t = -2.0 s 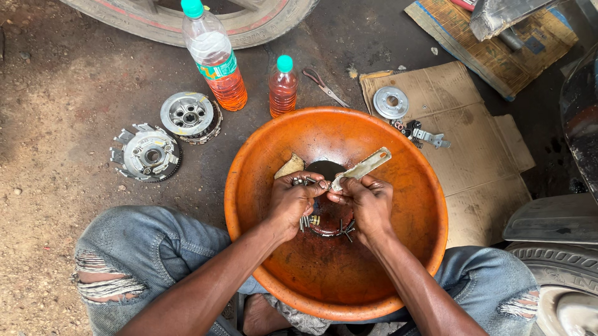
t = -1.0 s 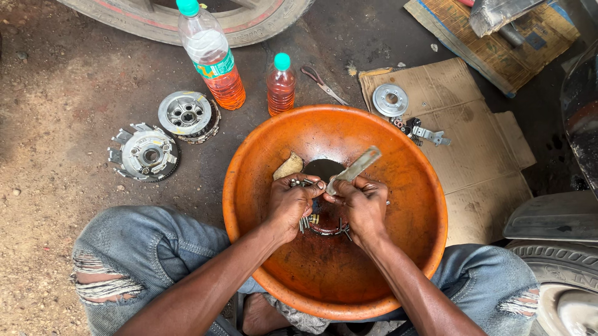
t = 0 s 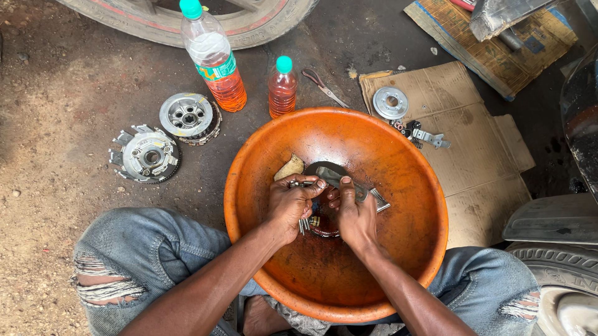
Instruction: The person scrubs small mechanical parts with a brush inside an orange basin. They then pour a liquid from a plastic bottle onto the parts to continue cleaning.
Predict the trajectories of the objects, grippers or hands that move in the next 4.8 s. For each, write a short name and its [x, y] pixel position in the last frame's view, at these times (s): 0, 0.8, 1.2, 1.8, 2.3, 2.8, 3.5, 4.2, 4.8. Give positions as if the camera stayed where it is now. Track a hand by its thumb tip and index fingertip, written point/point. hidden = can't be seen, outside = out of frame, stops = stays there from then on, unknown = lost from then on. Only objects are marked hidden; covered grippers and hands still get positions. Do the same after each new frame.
right hand: [348, 179]/[331, 190] [337, 181]/[329, 193] [343, 180]/[332, 188] [337, 184]/[333, 195] [341, 181]/[333, 189] [338, 184]/[334, 195] [335, 187]/[332, 189] stops

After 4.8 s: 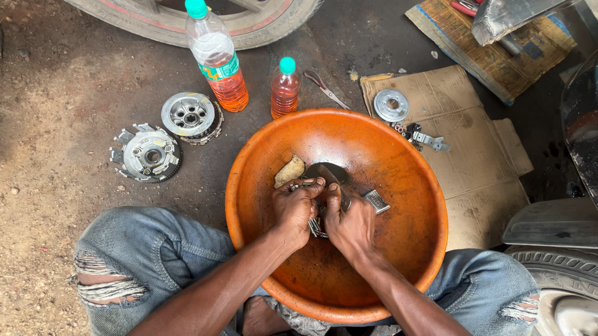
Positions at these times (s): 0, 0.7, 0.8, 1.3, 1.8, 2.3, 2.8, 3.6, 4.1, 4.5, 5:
flat metal scraper blade: [337, 188] [338, 188] [334, 191] [339, 188] [339, 184] [339, 189] [361, 170] [348, 186] stops
left hand: [322, 183]/[316, 184] [319, 187]/[315, 186] [318, 184]/[315, 185] [317, 186]/[315, 185] [323, 180]/[315, 184] [322, 186]/[318, 187] [322, 179]/[325, 180] [324, 201]/[330, 193] [329, 200]/[333, 192] [331, 201]/[331, 192] [332, 198]/[324, 184]
right hand: [336, 189]/[331, 195] [334, 189]/[332, 197] [331, 192]/[332, 197] [335, 187]/[331, 189] [335, 184]/[333, 190] [336, 187]/[332, 190] [362, 169]/[360, 164] [349, 186]/[352, 182] [357, 186]/[354, 184] [348, 188]/[348, 186] [350, 181]/[352, 182]

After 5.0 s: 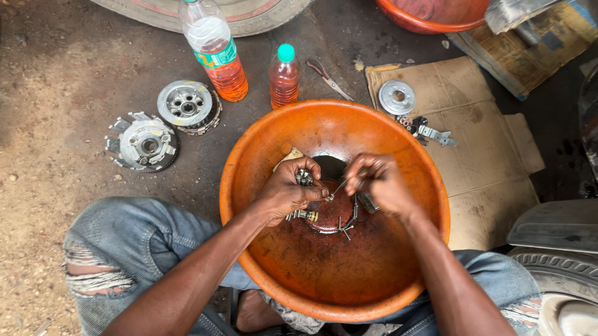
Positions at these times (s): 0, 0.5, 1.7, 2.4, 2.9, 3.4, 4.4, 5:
flat metal scraper blade: [348, 179] [348, 185] [347, 186] [347, 186] [347, 184] [360, 173] [332, 183] [331, 183]
left hand: [327, 195]/[320, 180] [326, 191]/[318, 178] [326, 198]/[321, 180] [324, 201]/[327, 186] [322, 200]/[325, 184] [324, 198]/[327, 184] [320, 187]/[320, 184] [313, 190]/[319, 183]
right hand: [347, 178]/[350, 179] [350, 184]/[355, 182] [351, 184]/[355, 182] [348, 188]/[352, 186] [350, 181]/[352, 182] [364, 171]/[365, 167] [339, 186]/[339, 189] [337, 188]/[337, 191]

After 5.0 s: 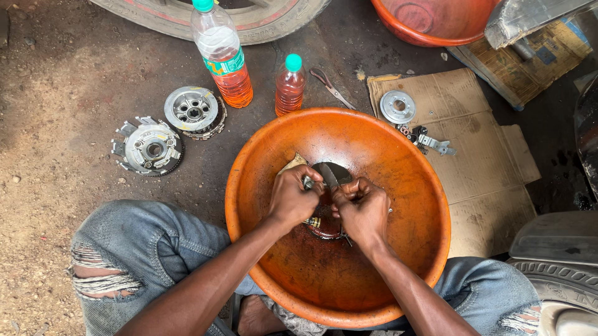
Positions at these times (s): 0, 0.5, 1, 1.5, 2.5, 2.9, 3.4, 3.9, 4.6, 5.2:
flat metal scraper blade: [335, 186] [335, 187] [332, 188] [339, 184] [343, 220] stops
bunch of long metal bolts: [306, 190] [311, 192] [310, 192] [314, 194] [280, 191] [281, 193] [294, 196] [294, 194] [290, 188] [310, 193]
small wire brush: hidden hidden hidden hidden [352, 194] [330, 181] [319, 182] [320, 187] [325, 195] [331, 204]
left hand: [315, 192]/[321, 185] [314, 194]/[323, 183] [314, 192]/[321, 179] [321, 194]/[330, 187] [300, 172]/[303, 169] [301, 171]/[303, 173] [305, 186]/[308, 181] [301, 190]/[309, 185] [299, 184]/[307, 182] [307, 193]/[317, 187]
right hand: [339, 191]/[339, 193] [339, 193]/[341, 194] [339, 196]/[338, 195] [344, 189]/[344, 187] [358, 200]/[352, 191] [346, 187]/[335, 175] [331, 193]/[332, 179] [331, 198]/[327, 190] [332, 194]/[330, 191] [335, 195]/[328, 199]

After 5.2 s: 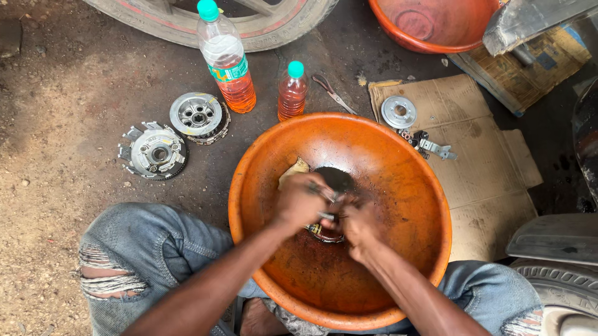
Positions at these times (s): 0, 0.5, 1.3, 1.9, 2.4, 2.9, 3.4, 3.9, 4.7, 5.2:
bunch of long metal bolts: [316, 199] [297, 195] [280, 192] [283, 190] [297, 200] [320, 211] [328, 209] [332, 207] [336, 209] [342, 214]
small wire brush: [336, 209] [366, 186] [365, 218] stops
small green-capped plastic bottle of orange liquid: [292, 93] [292, 93] [292, 93] [287, 91] [311, 121] [379, 161] [405, 175] [418, 172] [424, 176] [432, 178]
left hand: [313, 199]/[322, 193] [303, 170]/[307, 172] [276, 151]/[277, 167] [270, 150]/[285, 167] [297, 166]/[307, 173] [313, 165]/[337, 185] [323, 169]/[335, 181] [330, 177]/[345, 193] [336, 174]/[349, 188] [347, 181]/[363, 195]
right hand: [340, 201]/[333, 205] [372, 187]/[373, 179] [344, 127]/[335, 135] [312, 68]/[289, 92] [323, 131]/[330, 109] [384, 182]/[388, 132] [406, 160]/[409, 147] [417, 168]/[421, 149] [420, 170]/[424, 148] [427, 171]/[431, 148]

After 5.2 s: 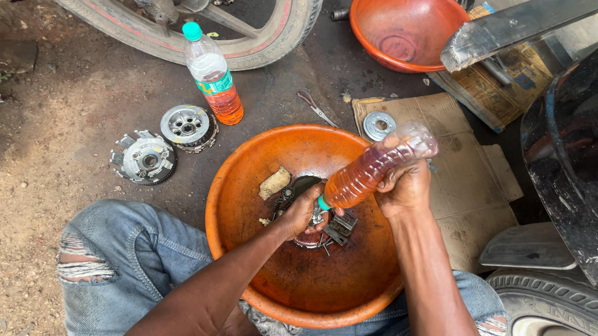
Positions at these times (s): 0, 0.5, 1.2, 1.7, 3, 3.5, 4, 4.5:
bunch of long metal bolts: [317, 214] [313, 217] [312, 207] [304, 197] [321, 218] [326, 213] [324, 212] [319, 218]
left hand: [320, 182]/[338, 197] [314, 169]/[341, 198] [304, 172]/[314, 180] [287, 177]/[293, 178] [329, 184]/[337, 197] [323, 184]/[333, 184] [318, 177]/[326, 185] [324, 188]/[330, 191]
right hand: [386, 168]/[388, 147] [387, 158]/[390, 144] [379, 164]/[383, 142] [378, 164]/[378, 148] [384, 159]/[384, 132] [387, 163]/[392, 133] [388, 164]/[388, 134] [386, 166]/[388, 136]

